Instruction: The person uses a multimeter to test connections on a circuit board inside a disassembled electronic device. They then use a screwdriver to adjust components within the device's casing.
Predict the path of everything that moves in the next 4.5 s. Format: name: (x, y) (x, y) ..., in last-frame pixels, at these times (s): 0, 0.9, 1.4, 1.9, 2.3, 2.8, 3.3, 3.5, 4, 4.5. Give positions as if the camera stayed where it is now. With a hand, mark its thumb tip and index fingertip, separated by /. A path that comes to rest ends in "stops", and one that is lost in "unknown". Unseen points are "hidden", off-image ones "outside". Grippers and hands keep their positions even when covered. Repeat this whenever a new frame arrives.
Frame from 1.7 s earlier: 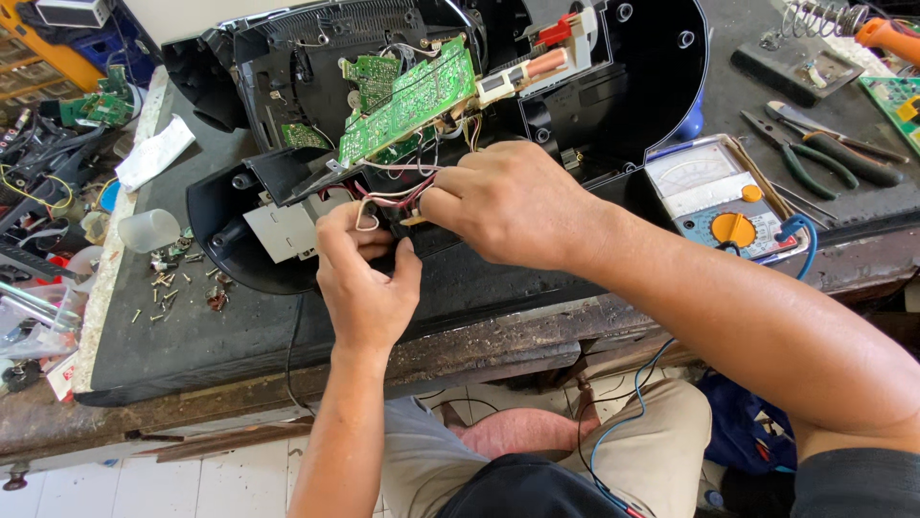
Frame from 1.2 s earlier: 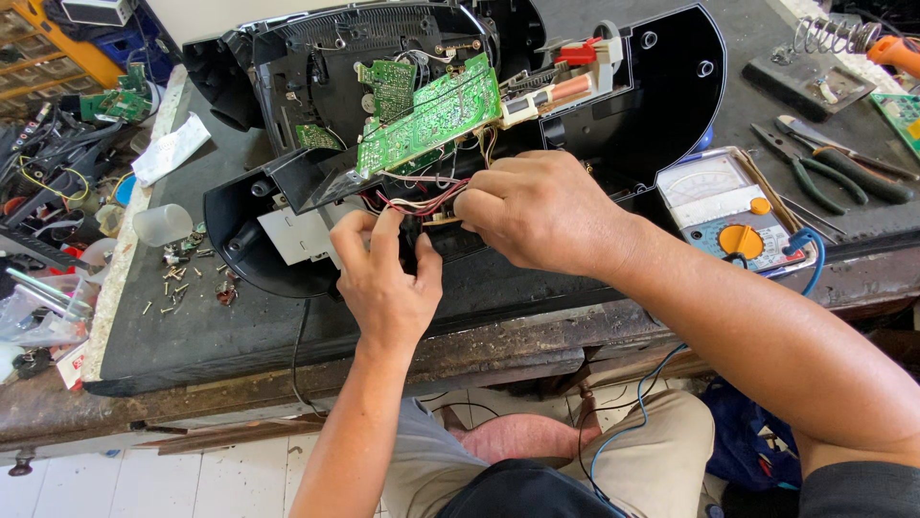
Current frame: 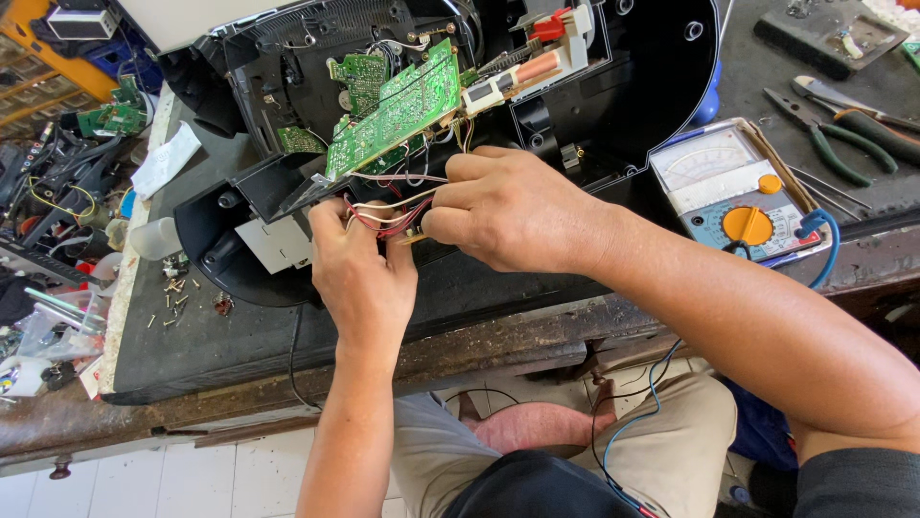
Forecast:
small brown circuit board with wires: (411, 236) (398, 230) (396, 234) (398, 236) (397, 236) (401, 234) (406, 236) (416, 249) (470, 216) (470, 235)
black boombox casing half with green circuit board: (446, 158) (446, 158) (446, 158) (446, 158) (446, 158) (446, 158) (448, 159) (439, 172) (461, 161) (458, 184)
left hand: (393, 223)/(387, 218) (358, 239)/(368, 232) (375, 249)/(372, 240) (380, 243)/(373, 246) (372, 242)/(370, 244) (365, 241)/(369, 249) (371, 243)/(380, 239) (394, 253)/(390, 238) (397, 243)/(399, 240) (402, 262)/(406, 259)
right hand: (435, 220)/(440, 230) (405, 209)/(424, 218) (406, 218)/(425, 225) (407, 219)/(427, 231) (408, 219)/(429, 232) (408, 221)/(432, 231) (414, 233)/(435, 237) (420, 255)/(430, 254) (465, 281)/(451, 271) (529, 274)/(549, 215)

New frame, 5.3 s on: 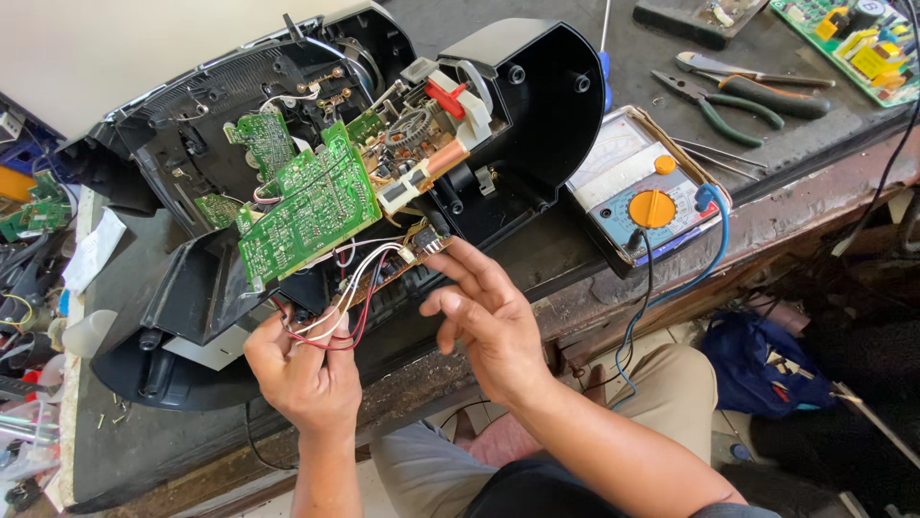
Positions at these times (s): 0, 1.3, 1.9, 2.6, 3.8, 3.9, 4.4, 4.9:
small brown circuit board with wires: (381, 279) (343, 250) (345, 238) (346, 242) (348, 238) (349, 238) (314, 266) (306, 271)
black boombox casing half with green circuit board: (367, 230) (329, 204) (334, 197) stops
left hand: (333, 316)/(331, 315) (295, 280)/(296, 285) (301, 279)/(304, 281) (300, 279)/(301, 281) (295, 277)/(298, 279) (297, 277)/(299, 280) (292, 277)/(294, 279) (257, 283)/(265, 272)
right hand: (444, 300)/(449, 243) (395, 205)/(409, 210) (403, 193)/(417, 205) (404, 188)/(417, 206) (409, 192)/(423, 209) (407, 194)/(423, 209) (331, 243)/(333, 244) (337, 238)/(340, 241)

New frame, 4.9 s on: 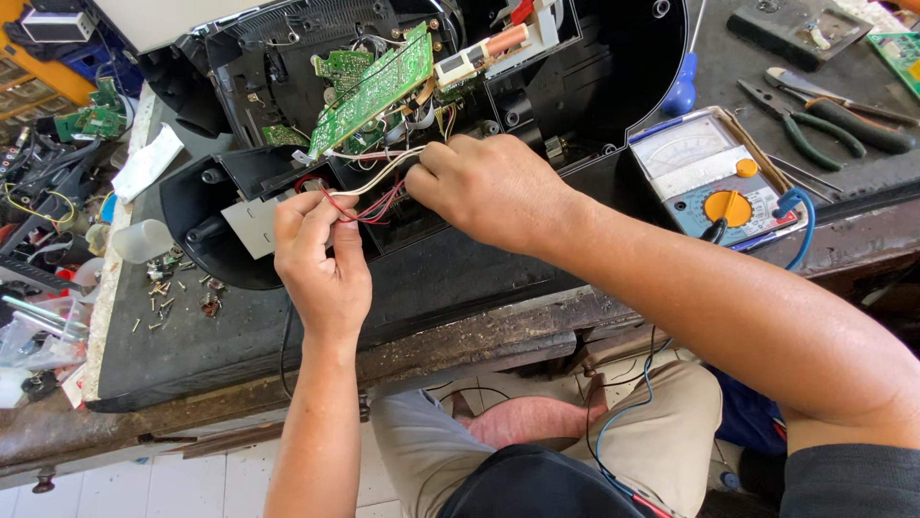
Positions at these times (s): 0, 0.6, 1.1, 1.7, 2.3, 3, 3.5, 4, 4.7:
small brown circuit board with wires: (391, 204) (397, 204) (396, 208) (393, 209) (392, 206) (393, 203) (391, 206) (408, 200) (444, 182)
left hand: (342, 207)/(352, 198) (352, 208)/(363, 203) (350, 209)/(364, 204) (351, 211)/(364, 202) (361, 205)/(365, 197) (361, 201)/(370, 202) (354, 200)/(368, 193) (398, 204)/(400, 238) (418, 191)/(413, 211)
right hand: (428, 178)/(429, 181) (428, 184)/(436, 193) (425, 191)/(436, 200) (421, 184)/(433, 195) (419, 183)/(431, 191) (421, 183)/(427, 192) (428, 178)/(430, 190) (433, 181)/(437, 189) (523, 239)/(524, 209)

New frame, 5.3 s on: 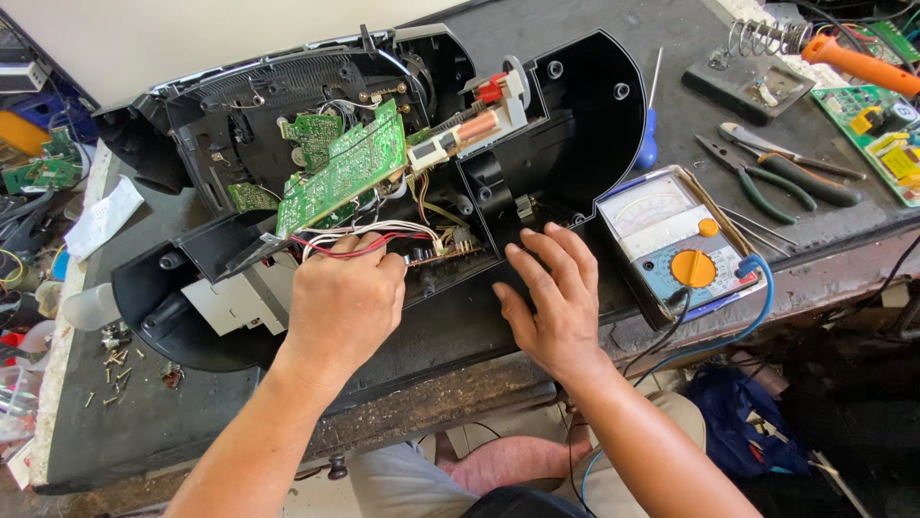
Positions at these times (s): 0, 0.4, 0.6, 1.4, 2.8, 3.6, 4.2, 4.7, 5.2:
small brown circuit board with wires: (418, 256) (416, 241) (419, 247) (422, 246) (426, 245) (420, 237) (426, 246) (428, 241) (428, 236)
left hand: (397, 268)/(384, 286) (390, 266)/(388, 278) (391, 270)/(387, 282) (391, 269)/(391, 276) (397, 263)/(392, 280) (388, 262)/(389, 266) (395, 266)/(402, 272) (402, 265)/(402, 275) (398, 262)/(401, 264)

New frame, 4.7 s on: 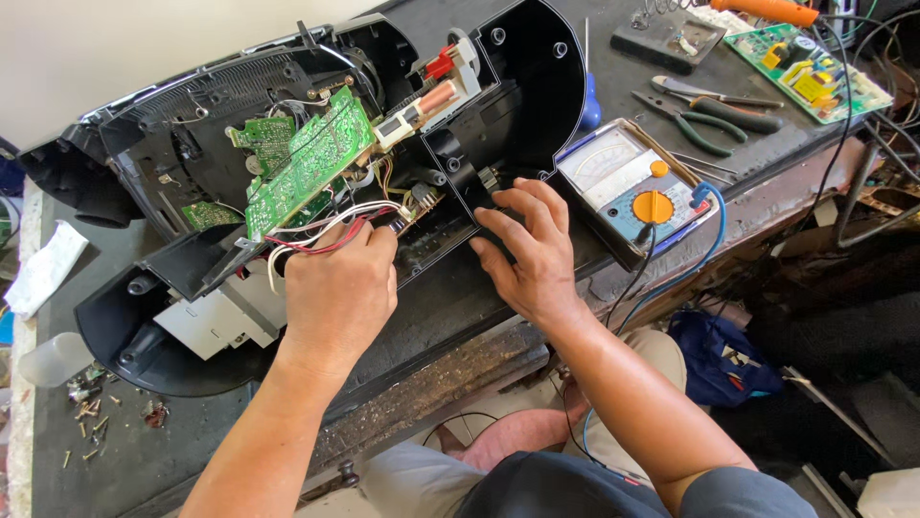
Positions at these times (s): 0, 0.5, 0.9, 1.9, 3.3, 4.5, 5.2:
small brown circuit board with wires: (401, 220) (399, 219) (396, 236) (401, 233) (401, 227) (419, 230) (420, 225)
black boombox casing half with green circuit board: (362, 191) (368, 196) (369, 195) (378, 199) stops
left hand: (379, 248)/(380, 258) (373, 249)/(377, 251) (367, 270)/(369, 274) (373, 253)/(379, 263) (376, 247)/(372, 242) (385, 259)/(387, 246) (392, 254)/(390, 228)
right hand: (471, 239)/(478, 212) (476, 239)/(480, 211) (475, 234)/(481, 215) (482, 235)/(484, 217) (487, 232)/(487, 216) (441, 299)/(443, 229) (420, 333)/(406, 253)

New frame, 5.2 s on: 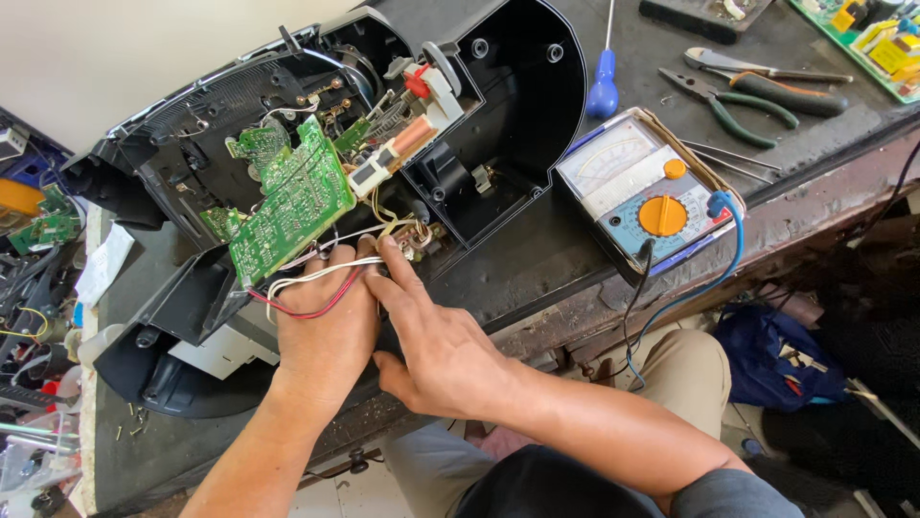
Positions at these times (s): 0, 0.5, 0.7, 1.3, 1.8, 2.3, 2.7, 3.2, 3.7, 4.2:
small brown circuit board with wires: (394, 242) (385, 229) (384, 230) (342, 254) (323, 264) (326, 269) (328, 280) stops
black boombox casing half with green circuit board: (359, 213) (352, 206) (346, 206) (339, 213) stops
left hand: (370, 269)/(367, 242) (357, 253)/(365, 242) (342, 263)/(365, 255) (292, 328)/(309, 305) (299, 308)/(255, 299) (289, 301)/(264, 288) (287, 303)/(266, 290) (293, 308)/(276, 293) (291, 311)/(277, 298) (286, 322)/(263, 311)
right hand: (389, 353)/(370, 277) (417, 337)/(414, 275) (412, 301)/(393, 288) (415, 303)/(374, 273) (354, 244)/(364, 245) (358, 231)/(368, 246) (357, 243)/(364, 257) (355, 241)/(370, 260) (359, 245)/(371, 257) (353, 247)/(371, 264)

